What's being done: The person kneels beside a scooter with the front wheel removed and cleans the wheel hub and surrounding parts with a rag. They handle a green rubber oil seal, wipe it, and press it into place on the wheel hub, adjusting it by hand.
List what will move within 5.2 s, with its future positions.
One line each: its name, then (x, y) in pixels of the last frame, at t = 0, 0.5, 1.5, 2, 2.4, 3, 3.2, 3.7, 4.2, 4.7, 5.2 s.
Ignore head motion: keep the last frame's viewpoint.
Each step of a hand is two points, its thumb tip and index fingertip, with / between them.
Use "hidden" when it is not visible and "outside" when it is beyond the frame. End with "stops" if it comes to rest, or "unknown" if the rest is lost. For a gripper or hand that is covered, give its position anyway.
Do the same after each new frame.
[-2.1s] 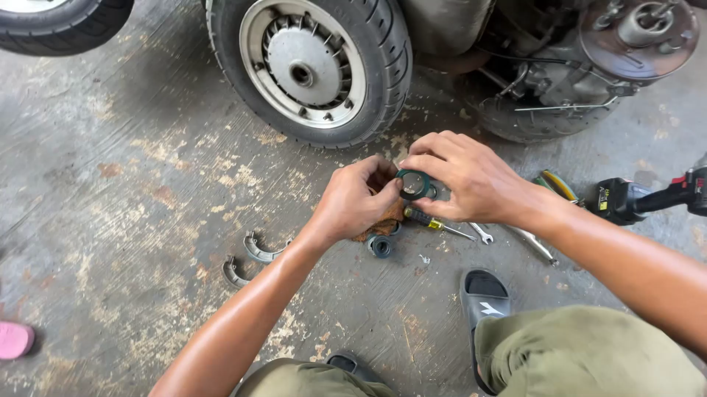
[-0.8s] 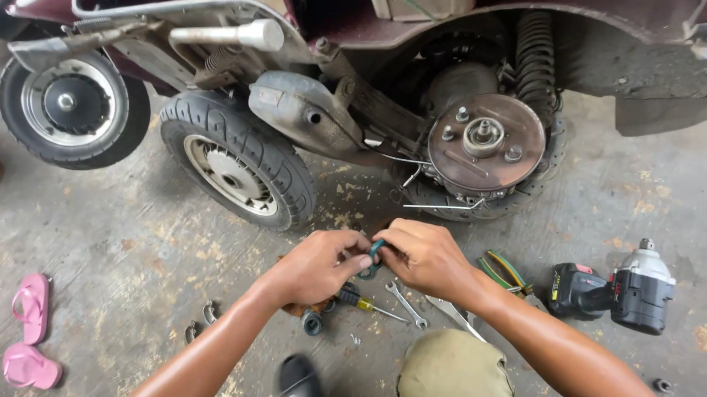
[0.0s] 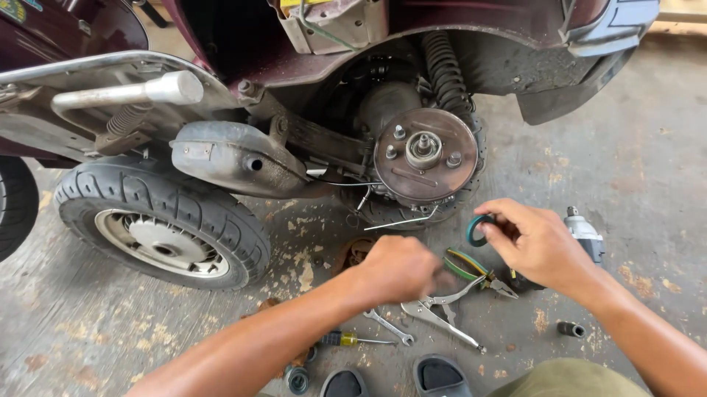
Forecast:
green rubber oil seal: (478, 230) (472, 240) (435, 273) (404, 283) (395, 285) (414, 253) (411, 241) (380, 209) (383, 203) (377, 204) (371, 206)
orange-brown rag: (285, 340) (285, 340) (285, 340) (300, 324) (272, 316) (405, 286) (412, 283) (513, 213) (467, 124) (500, 139) (497, 157)
left hand: (446, 281)/(422, 279) (419, 264)/(405, 237) (346, 269)/(343, 265) (298, 352)/(283, 316) (267, 330)/(252, 322) (408, 264)/(410, 254) (405, 243)/(414, 236) (369, 211)/(379, 202) (375, 205)/(382, 201) (369, 207)/(374, 207) (363, 207)/(373, 209)
right hand: (487, 233)/(481, 217) (480, 244)/(479, 226) (441, 274)/(440, 263) (410, 285)/(408, 273) (399, 285)/(398, 276) (422, 259)/(424, 256) (405, 302)/(401, 252) (518, 206)/(523, 178) (477, 147)/(458, 143) (515, 144)/(510, 103) (516, 154)/(496, 148)

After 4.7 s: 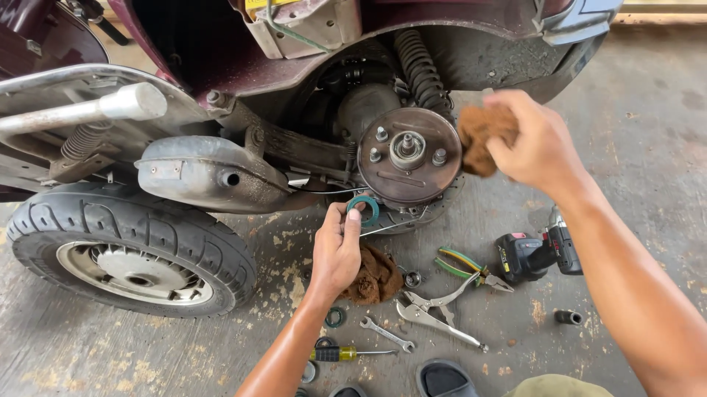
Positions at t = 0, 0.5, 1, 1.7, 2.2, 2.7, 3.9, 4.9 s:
green rubber oil seal: (362, 211) (356, 214) (349, 226) (371, 268) (308, 214) (311, 197) (383, 317) (360, 294)
orange-brown rag: (483, 137) (481, 154) (435, 128) (361, 252) (278, 179) (288, 171) (439, 260) (371, 240)
left hand: (354, 215)/(359, 214) (347, 216)/(359, 217) (336, 228)/(348, 227) (361, 263)/(370, 269) (283, 211)/(298, 212) (300, 194)/(309, 202) (378, 309)/(375, 312) (354, 287)/(352, 291)
right hand: (497, 140)/(489, 99) (499, 150)/(478, 145) (462, 147)/(441, 145) (365, 244)/(359, 209) (354, 140)/(332, 127) (353, 151)/(348, 154) (487, 236)/(486, 226) (388, 206)/(391, 201)

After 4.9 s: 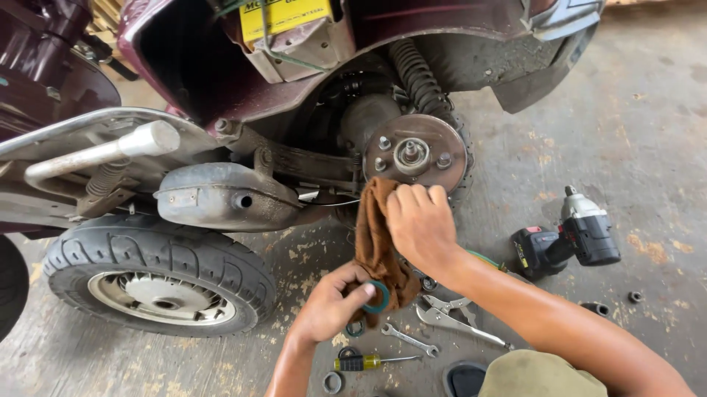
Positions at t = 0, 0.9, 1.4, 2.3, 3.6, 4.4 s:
green rubber oil seal: (374, 297) (402, 313) (436, 288) (429, 298) (445, 287) (448, 292)
orange-brown rag: (380, 243) (467, 253) (447, 223) (445, 243) (446, 228) (442, 236)
left hand: (368, 290)/(367, 295) (398, 304)/(395, 306) (435, 284)/(429, 284) (425, 292)/(421, 292) (440, 283)/(434, 283) (442, 289)/(436, 290)
right hand: (393, 208)/(396, 203) (508, 236)/(488, 208) (452, 170)/(456, 158) (447, 212)/(455, 206) (471, 182)/(480, 173) (445, 194)/(436, 172)

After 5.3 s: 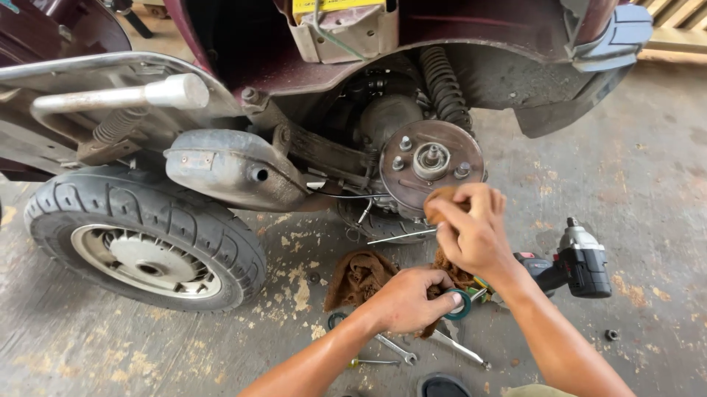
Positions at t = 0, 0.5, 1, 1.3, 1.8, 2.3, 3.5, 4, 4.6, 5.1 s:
green rubber oil seal: (456, 304) (450, 302) (443, 306) (439, 304) (462, 305) (465, 297) (417, 290) (396, 263) (382, 277) (410, 253)
orange-brown rag: (446, 249) (444, 263) (439, 268) (442, 253) (466, 249) (470, 241) (422, 237) (400, 203) (380, 199) (433, 256)
left hand: (452, 301)/(445, 305) (445, 298)/(437, 299) (437, 302)/(433, 302) (435, 300)/(428, 300) (459, 301)/(452, 301) (460, 292)/(454, 296) (408, 285)/(405, 292) (391, 257)/(391, 263) (384, 271)/(380, 270) (398, 245)/(402, 247)
right hand: (442, 221)/(433, 205) (418, 205)/(409, 192) (411, 210)/(407, 188) (454, 218)/(451, 197) (479, 207)/(476, 186) (476, 186)/(484, 174) (420, 185)/(424, 171) (396, 166)/(415, 155) (380, 168)/(413, 178) (440, 248)/(422, 235)

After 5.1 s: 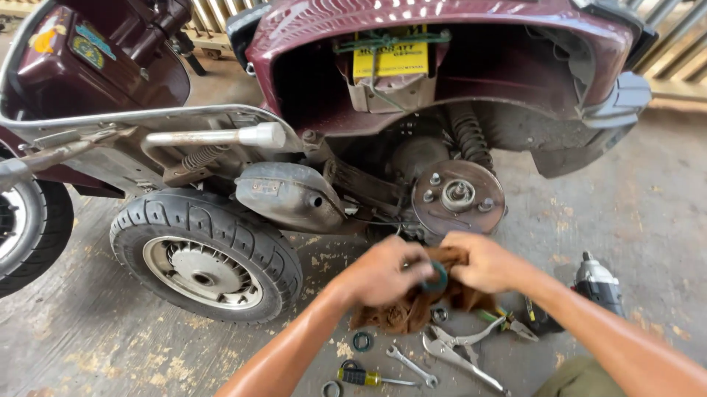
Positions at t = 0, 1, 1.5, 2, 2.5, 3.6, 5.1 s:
green rubber oil seal: (434, 276) (451, 264) (454, 262) (456, 272) (455, 268) (458, 263) (463, 258)
orange-brown rag: (453, 280) (481, 313) (474, 298) (484, 303) (475, 297) (482, 299) (484, 296)
left hand: (425, 267)/(427, 271) (425, 199)/(420, 194) (421, 195)/(418, 195) (409, 221)/(403, 198) (429, 193)/(429, 186) (428, 175)/(427, 173) (431, 175)/(434, 172)
right hand: (458, 274)/(441, 262) (461, 270)/(472, 277) (467, 272)/(473, 277) (472, 277)/(477, 285) (471, 277)/(472, 280) (473, 275)/(493, 277) (475, 263)/(479, 270)

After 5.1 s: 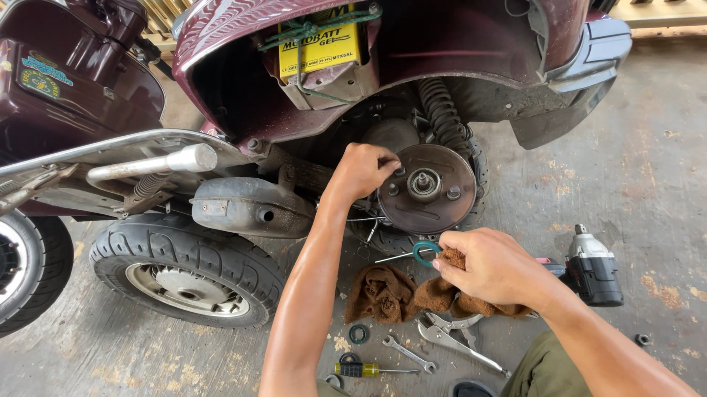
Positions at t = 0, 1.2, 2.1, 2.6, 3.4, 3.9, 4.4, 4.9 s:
green rubber oil seal: (426, 254) (430, 242) stops
right hand: (439, 259)/(445, 265) (438, 247)/(450, 255) (441, 246)/(452, 254) (439, 246)/(451, 254) (440, 246)/(448, 254) (441, 246)/(452, 254) (442, 246)/(450, 251) (444, 246)/(449, 247)

